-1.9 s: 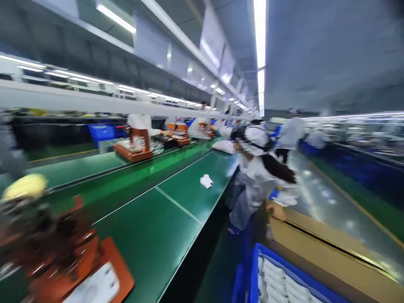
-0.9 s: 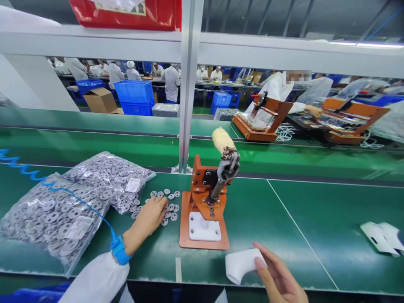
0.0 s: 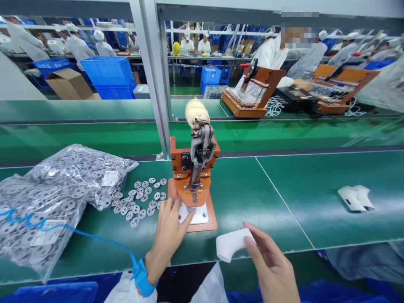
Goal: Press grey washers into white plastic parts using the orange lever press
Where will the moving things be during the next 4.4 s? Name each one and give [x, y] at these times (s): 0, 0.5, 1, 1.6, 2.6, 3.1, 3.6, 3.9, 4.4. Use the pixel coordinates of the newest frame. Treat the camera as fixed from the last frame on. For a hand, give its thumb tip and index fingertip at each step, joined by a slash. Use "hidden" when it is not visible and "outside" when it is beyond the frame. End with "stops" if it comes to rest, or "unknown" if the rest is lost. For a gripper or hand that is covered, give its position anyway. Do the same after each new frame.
press lever with cream padded handle: [198, 114] [198, 114] [198, 114] [198, 114] [199, 111] [232, 221] [205, 208] [228, 171] [205, 118]
white plastic housing: [234, 243] [222, 217] [212, 214] [198, 215] [196, 216] [196, 217] [195, 218] [195, 218] [196, 215]
left hand: [192, 209]/[186, 206] [188, 208]/[187, 206] [190, 206]/[191, 206] [188, 211]/[190, 204] [201, 224]/[192, 202] unknown
right hand: [245, 235]/[241, 225] [233, 225]/[235, 211] [219, 228]/[220, 217] [207, 226]/[208, 217] [183, 76]/[186, 93] unknown

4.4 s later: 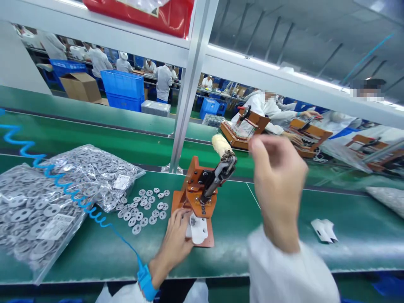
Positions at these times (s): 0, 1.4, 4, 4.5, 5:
white plastic housing: [198, 228] [240, 240] [256, 225] stops
white plastic housing: hidden hidden hidden [253, 250] [237, 241]
left hand: [190, 235]/[195, 215] [171, 224]/[173, 216] [193, 220]/[190, 220] [192, 221]/[192, 220] [190, 218]/[196, 219]
right hand: [241, 147]/[239, 148] [238, 242]/[238, 239] unknown

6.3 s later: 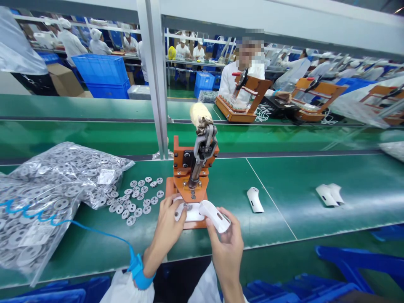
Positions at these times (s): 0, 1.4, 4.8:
white plastic housing: [215, 216] [192, 214] [211, 223]
grey washer: [187, 207] hidden [192, 227]
left hand: [183, 207]/[187, 200] [189, 217]/[189, 200] [191, 232]/[193, 218]
right hand: [209, 220]/[218, 210] [199, 218]/[195, 202] [209, 239]/[213, 222]

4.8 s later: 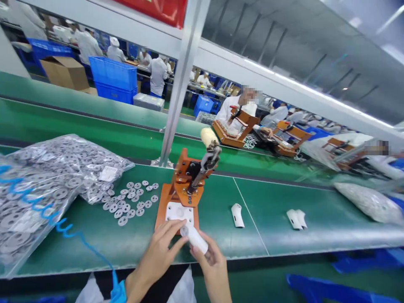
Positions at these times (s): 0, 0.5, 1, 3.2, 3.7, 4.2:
white plastic housing: [194, 237] hidden hidden [249, 200] stops
clear bag of grey washers: [30, 210] [30, 210] outside hidden hidden hidden

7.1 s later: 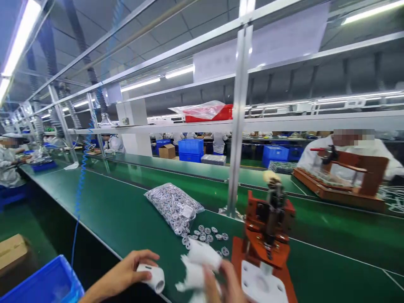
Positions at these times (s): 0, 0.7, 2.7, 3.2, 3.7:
white plastic housing: [151, 276] [127, 231] hidden hidden hidden
bunch of white plastic housings: [199, 269] [143, 221] hidden hidden hidden
left hand: [152, 277]/[158, 259] [130, 230]/[135, 223] unknown
right hand: [189, 247]/[190, 245] [148, 217]/[150, 216] unknown

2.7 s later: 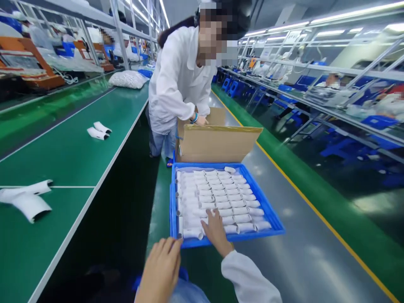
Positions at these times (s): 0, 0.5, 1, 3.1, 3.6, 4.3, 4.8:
left hand: [169, 256]/[179, 244] [193, 216]/[197, 205] unknown
right hand: [204, 222]/[206, 212] [208, 221]/[204, 211] [202, 191]/[201, 184] unknown

